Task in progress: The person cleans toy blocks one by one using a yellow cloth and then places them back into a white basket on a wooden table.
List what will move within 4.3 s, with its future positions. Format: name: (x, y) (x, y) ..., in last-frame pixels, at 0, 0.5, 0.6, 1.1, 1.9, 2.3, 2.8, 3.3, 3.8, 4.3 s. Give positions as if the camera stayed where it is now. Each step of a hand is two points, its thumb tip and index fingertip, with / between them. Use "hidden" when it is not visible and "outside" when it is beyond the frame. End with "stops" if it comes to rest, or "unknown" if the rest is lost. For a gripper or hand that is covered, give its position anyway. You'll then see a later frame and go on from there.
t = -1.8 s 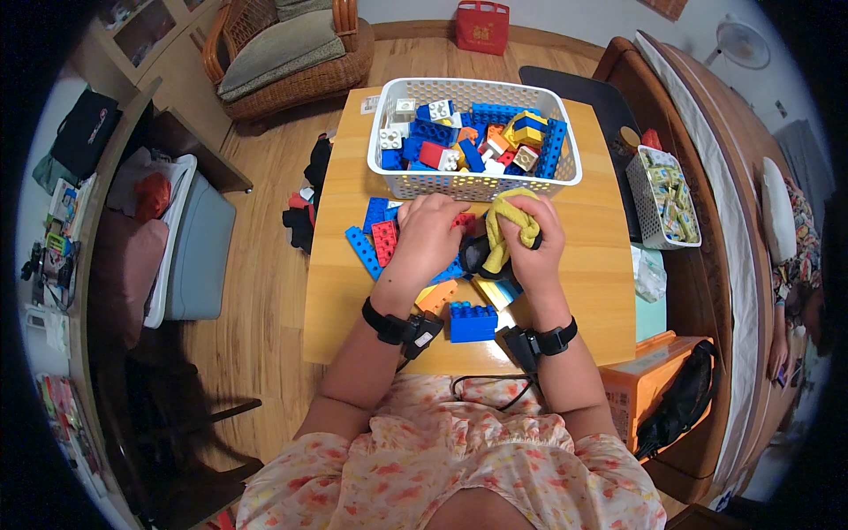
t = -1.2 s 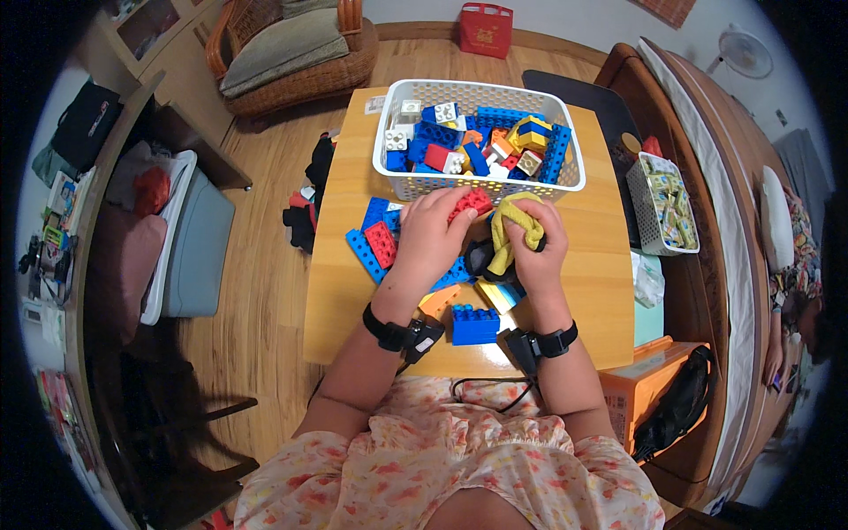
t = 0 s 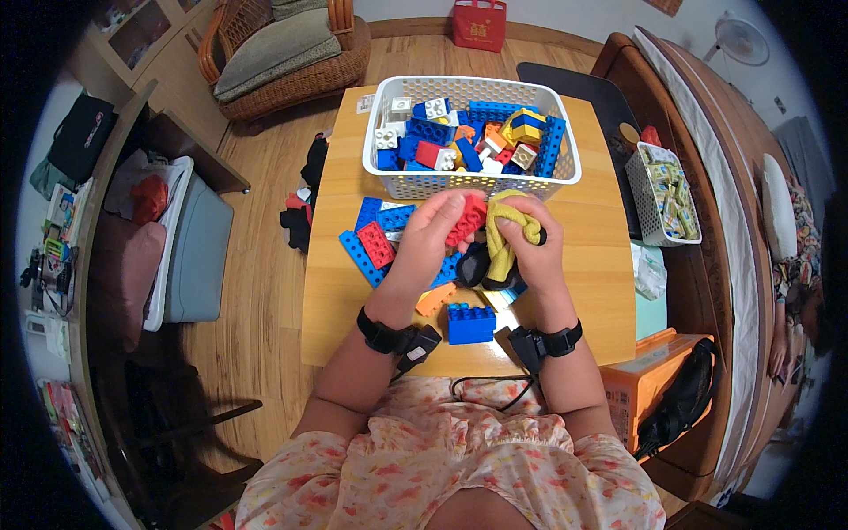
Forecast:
yellow and black cleaning cloth: (505, 237) (495, 251) (504, 238) (471, 255) (518, 222) (520, 223) (516, 229) (489, 236) (494, 241) (521, 237)
red toy block: (468, 220) (461, 244) (461, 228) (454, 213) (471, 140) (482, 151) hidden hidden hidden hidden
long blue toy block: (445, 270) (445, 270) (445, 270) (445, 270) (445, 270) (457, 265) (474, 206) (469, 217) (468, 219) (473, 234)
left hand: (460, 199)/(481, 199) (471, 209)/(479, 212) (458, 197)/(475, 201) (436, 189)/(456, 189) (469, 137)/(448, 102) (460, 277)/(457, 242) (471, 200)/(469, 183) (459, 206)/(463, 189) (471, 219)/(465, 192) (475, 245)/(477, 212)
right hand: (497, 223)/(500, 209) (491, 232)/(492, 219) (494, 227)/(497, 213) (462, 265)/(461, 239) (521, 200)/(529, 188) (523, 199)/(530, 189) (511, 218)/(520, 200) (480, 239)/(486, 215) (481, 240)/(488, 218) (518, 213)/(517, 202)

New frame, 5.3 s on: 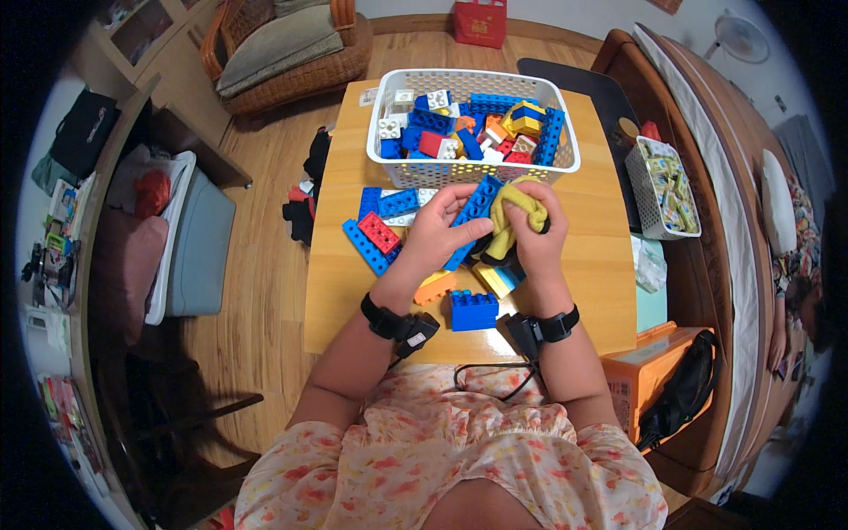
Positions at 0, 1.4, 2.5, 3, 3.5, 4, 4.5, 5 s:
yellow and black cleaning cloth: (510, 219) (472, 239) (463, 244) (516, 215) (517, 221) (466, 248) (476, 242) (482, 230)
long blue toy block: (472, 220) (434, 193) (434, 193) (472, 222) (467, 226) (413, 179) (442, 156) (454, 148)
left hand: (485, 221)/(482, 190) (408, 176)/(438, 176) (426, 183)/(436, 171) (471, 203)/(482, 198) (471, 208)/(489, 208) (391, 171)/(411, 171) (452, 190)/(454, 194) (456, 193)/(459, 177)
right hand: (504, 208)/(513, 192) (465, 242)/(467, 219) (459, 251)/(457, 226) (509, 205)/(520, 190) (514, 200)/(515, 187) (459, 256)/(457, 233) (466, 238)/(471, 217) (475, 224)/(481, 203)

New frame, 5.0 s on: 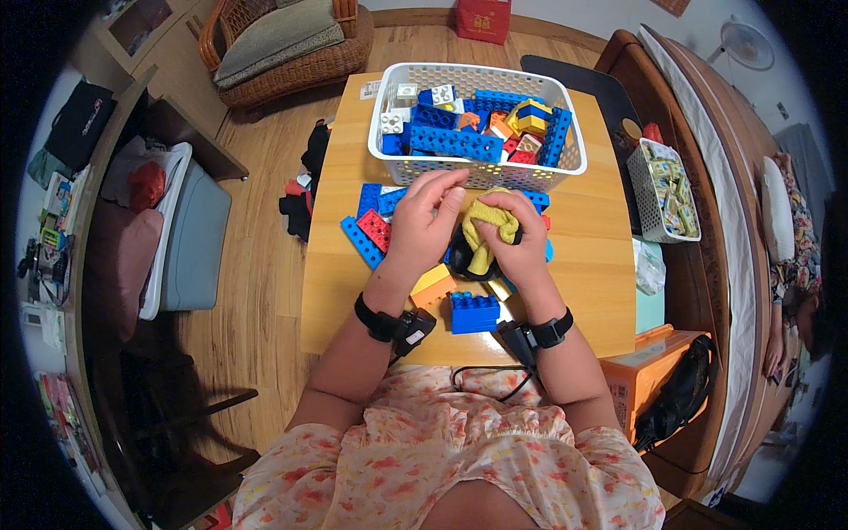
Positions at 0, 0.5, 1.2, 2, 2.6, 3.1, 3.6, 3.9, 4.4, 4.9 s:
yellow and black cleaning cloth: (485, 231) (484, 231) (488, 228) (509, 218) (501, 225) (470, 245) (493, 231) (496, 230) (483, 237) (497, 229)
blue and yellow toy block: hidden (441, 235) (461, 219) (467, 211) (468, 215) (440, 204) (468, 212) (468, 217) (452, 206) (462, 217)
left hand: (460, 192)/(463, 175) (443, 246)/(449, 219) (467, 199)/(471, 188) (487, 226)/(477, 180) (454, 187)/(478, 177) (411, 174)/(448, 169) (464, 193)/(474, 182) (472, 200)/(475, 188) (446, 187)/(454, 176) (458, 191)/(473, 189)
right hand: (478, 225)/(485, 202) (479, 225)/(485, 202) (482, 224)/(489, 201) (507, 204)/(515, 190) (496, 211)/(503, 198) (462, 247)/(465, 226) (485, 222)/(494, 207) (488, 218)/(497, 204) (474, 232)/(480, 214) (489, 219)/(498, 203)

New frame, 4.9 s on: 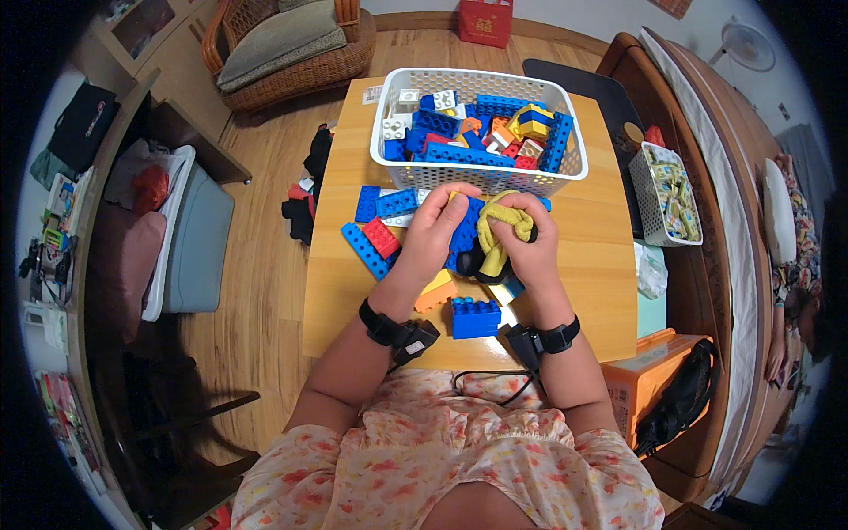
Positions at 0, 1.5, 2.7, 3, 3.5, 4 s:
left hand: (459, 197)/(475, 195) (452, 192)/(472, 195) (476, 206)/(485, 201) (462, 195)/(466, 188) (462, 200)/(478, 196) (450, 191)/(473, 190)
right hand: (490, 225)/(499, 209) (482, 234)/(488, 215) (498, 219)/(507, 207) (476, 237)/(485, 218) (494, 223)/(502, 207) (485, 235)/(494, 215)

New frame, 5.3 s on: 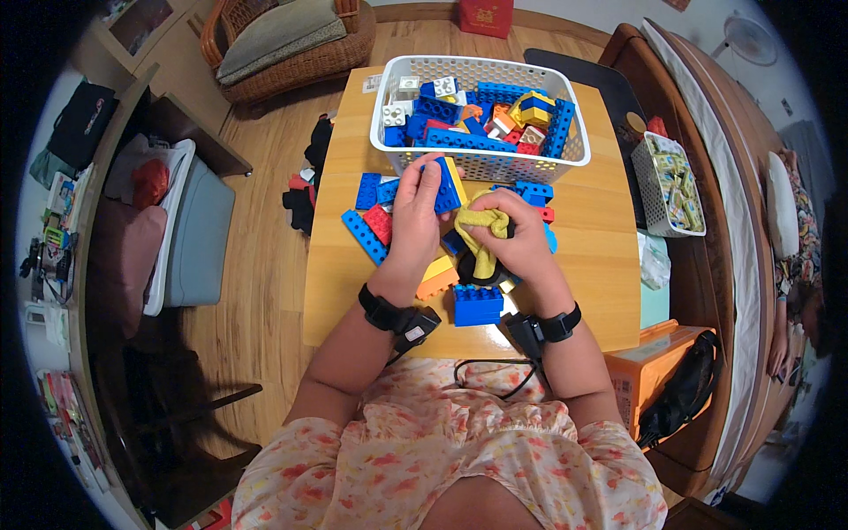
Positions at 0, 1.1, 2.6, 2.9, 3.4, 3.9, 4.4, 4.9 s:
yellow and black cleaning cloth: (482, 233) (491, 225) (523, 211) (504, 217) (501, 219) (510, 219) (481, 231) (492, 223)
blue and yellow toy block: (449, 185) (454, 176) (492, 119) stops
blue and yellow toy block: (453, 242) (453, 242) (467, 222) (475, 213) (469, 214) (475, 209) (457, 199) (462, 211)
left hand: (431, 165)/(444, 159) (451, 177)/(439, 154) (472, 241)/(477, 202) (482, 202)/(485, 182) (481, 203)/(483, 181) (478, 201)/(482, 182) (452, 178)/(466, 173) (470, 188)/(480, 184)
right hand: (471, 227)/(477, 209) (480, 216)/(489, 201) (520, 185)/(529, 175) (497, 200)/(508, 186) (499, 206)/(508, 190) (501, 198)/(507, 188) (473, 228)/(481, 207) (483, 219)/(490, 198)

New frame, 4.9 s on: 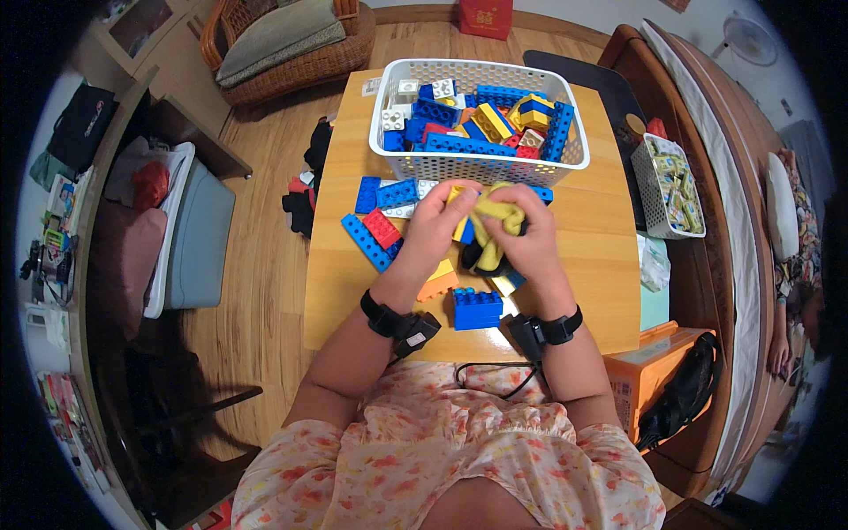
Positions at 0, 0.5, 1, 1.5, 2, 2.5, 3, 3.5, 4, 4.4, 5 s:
yellow and black cleaning cloth: (493, 227) (490, 226) (480, 239) (499, 229) (494, 227) (494, 225) (480, 238) (518, 209) (519, 208) (525, 211) (495, 229)
blue and yellow toy block: (462, 215) (457, 195) (456, 208) (469, 213) (462, 209) (458, 214) (440, 196) (476, 104) (471, 112) stops
thick blue toy block: (477, 309) (477, 309) (477, 309) (477, 309) (477, 309) (477, 309) (477, 309) (477, 309) (480, 303) (466, 194) (471, 207)
left hand: (470, 192)/(481, 188) (434, 173)/(453, 173) (439, 176)/(463, 171) (460, 185)/(475, 183) (443, 179)/(464, 173) (443, 180)/(470, 183) (418, 166)/(443, 163) (484, 144)/(480, 124) (489, 316)/(498, 282) (467, 172)/(469, 164) (462, 179)/(470, 169)
right hand: (484, 223)/(491, 202) (481, 223)/(490, 205) (472, 229)/(480, 210) (490, 210)/(497, 199) (485, 219)/(491, 204) (484, 226)/(488, 205) (471, 247)/(471, 223) (518, 193)/(526, 181) (518, 190)/(527, 181) (522, 195)/(530, 182) (486, 221)/(493, 203)

